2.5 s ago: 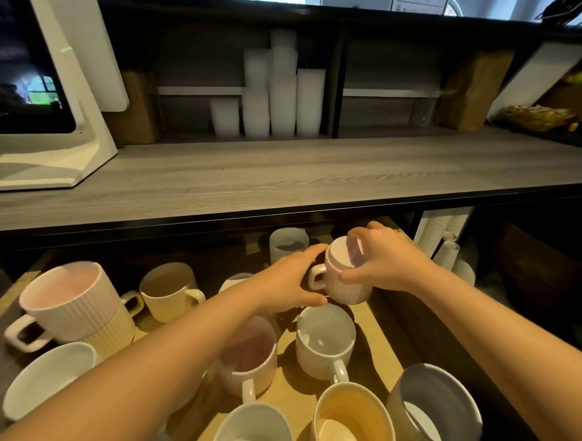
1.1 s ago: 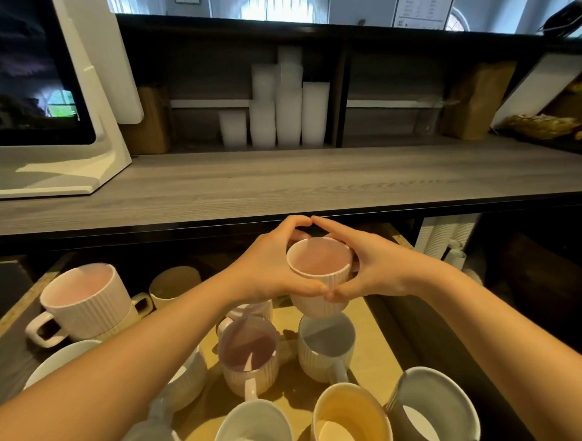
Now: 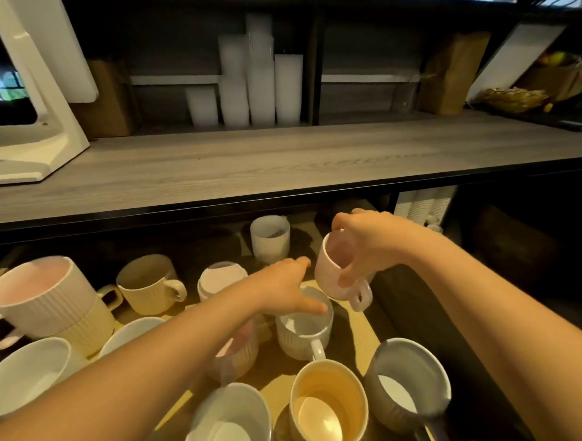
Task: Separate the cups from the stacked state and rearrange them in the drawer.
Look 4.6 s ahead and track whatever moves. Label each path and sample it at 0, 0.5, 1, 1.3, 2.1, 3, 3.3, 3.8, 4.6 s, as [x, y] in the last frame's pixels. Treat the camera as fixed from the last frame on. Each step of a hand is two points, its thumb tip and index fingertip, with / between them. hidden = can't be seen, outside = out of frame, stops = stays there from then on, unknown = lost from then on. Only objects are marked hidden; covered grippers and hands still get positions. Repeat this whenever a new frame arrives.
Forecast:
pink ribbed mug: [342, 268] [359, 309] stops
pink ribbed mug: [223, 281] [223, 281] [223, 281] [223, 281] [203, 293] [177, 255] [179, 259] [198, 282] [323, 242]
left hand: [329, 308]/[318, 267] [332, 325]/[312, 292] [320, 308]/[308, 273] [247, 292]/[248, 263] [196, 318]/[190, 288] [213, 284]/[184, 220] [208, 276]/[195, 228] [232, 299]/[217, 227] [319, 249]/[317, 214]
right hand: [337, 285]/[329, 227] [355, 325]/[337, 276] [357, 321]/[346, 285] [289, 286]/[292, 264] [197, 300]/[219, 280] [219, 250]/[222, 223] [216, 258]/[217, 238] [215, 275]/[210, 218] [313, 259]/[322, 212]

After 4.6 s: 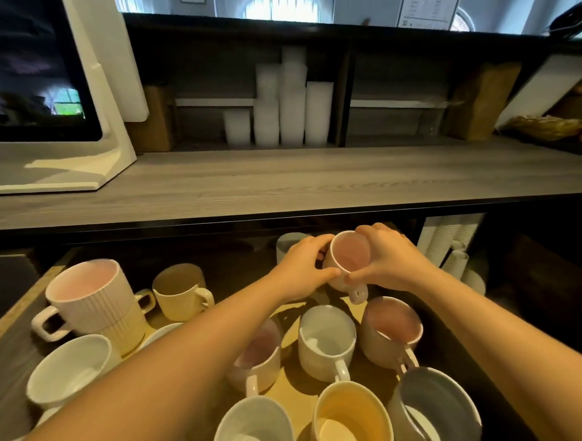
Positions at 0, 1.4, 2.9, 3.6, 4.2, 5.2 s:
pink ribbed mug: [350, 262] [352, 288] [352, 288] [352, 288] [352, 288] [361, 280]
pale grey-white ribbed mug: [290, 246] [290, 246] [283, 289] [290, 282] [305, 282] [313, 284]
left hand: [345, 268]/[343, 234] [312, 286]/[313, 258] [283, 296]/[272, 262] [280, 286]/[276, 268] [300, 284]/[295, 266] [332, 287]/[314, 259]
right hand: [338, 278]/[348, 232] [314, 270]/[314, 251] [286, 277]/[288, 255] [297, 289]/[283, 255] [301, 292]/[298, 259] [351, 287]/[341, 253]

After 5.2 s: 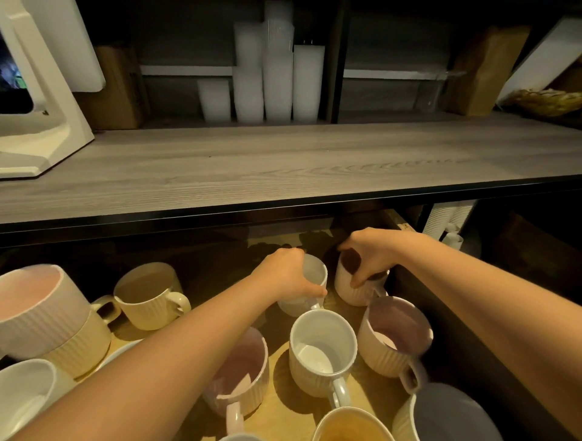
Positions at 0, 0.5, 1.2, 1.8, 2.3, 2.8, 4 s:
pink ribbed mug: [360, 277] [346, 280] stops
pale grey-white ribbed mug: [306, 285] [267, 302] stops
yellow ribbed mug: [150, 296] [150, 296] [149, 293] [184, 301] [220, 296] [228, 294] [198, 327]
left hand: [328, 287]/[306, 253] [289, 289]/[285, 251] [150, 327]/[138, 273] [160, 321]/[152, 270] [210, 316]/[210, 274] [223, 304]/[225, 277] [29, 329]/[24, 252]
right hand: [348, 284]/[336, 245] [295, 272]/[289, 253] [154, 313]/[152, 280] [170, 311]/[185, 271] [199, 307]/[226, 282] [215, 307]/[223, 269] [84, 318]/[96, 270]

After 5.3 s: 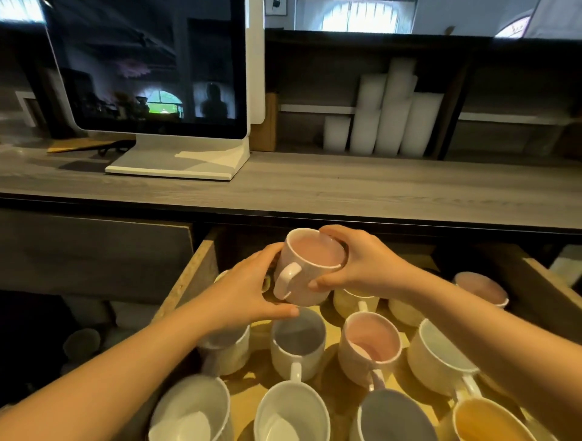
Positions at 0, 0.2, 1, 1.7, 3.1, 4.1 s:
pink ribbed mug: [307, 266] [317, 276] [321, 274] [301, 264] [291, 283] [294, 284]
yellow ribbed mug: [225, 277] [225, 277] [225, 277] [225, 277] [249, 291] [274, 247]
left hand: [306, 308]/[300, 240] [327, 315]/[314, 250] [327, 310]/[313, 248] [291, 275]/[298, 238] [254, 302]/[249, 266] [277, 260]/[254, 230]
right hand: [303, 281]/[308, 227] [314, 291]/[317, 244] [315, 264]/[319, 263] [288, 277]/[301, 236] [290, 283]/[295, 257] [301, 245]/[296, 251]

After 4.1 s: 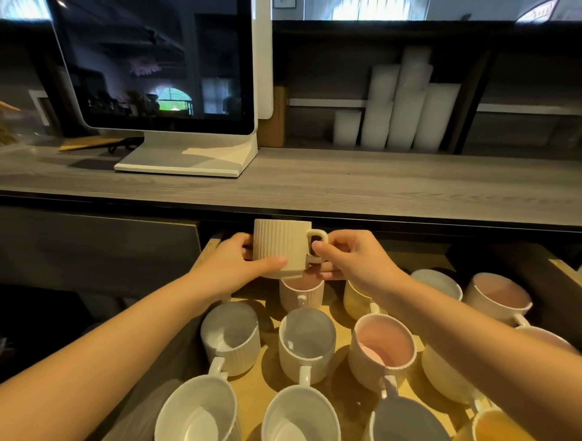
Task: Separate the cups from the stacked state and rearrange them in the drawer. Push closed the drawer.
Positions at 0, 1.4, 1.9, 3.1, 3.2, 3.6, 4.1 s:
yellow ribbed mug: [283, 247] [242, 264] [242, 281] [265, 400] stops
grey wooden drawer: [377, 353] [377, 353] [377, 353] outside [400, 439] [396, 389] [379, 321]
left hand: [287, 260]/[263, 229] [235, 277]/[237, 235] [235, 275]/[238, 241] outside outside/[378, 439] outside/[383, 332] [385, 326]/[364, 241]
right hand: [311, 244]/[306, 251] [229, 274]/[254, 241] [229, 278]/[255, 262] outside outside [476, 432]/[464, 365] [404, 323]/[412, 272]

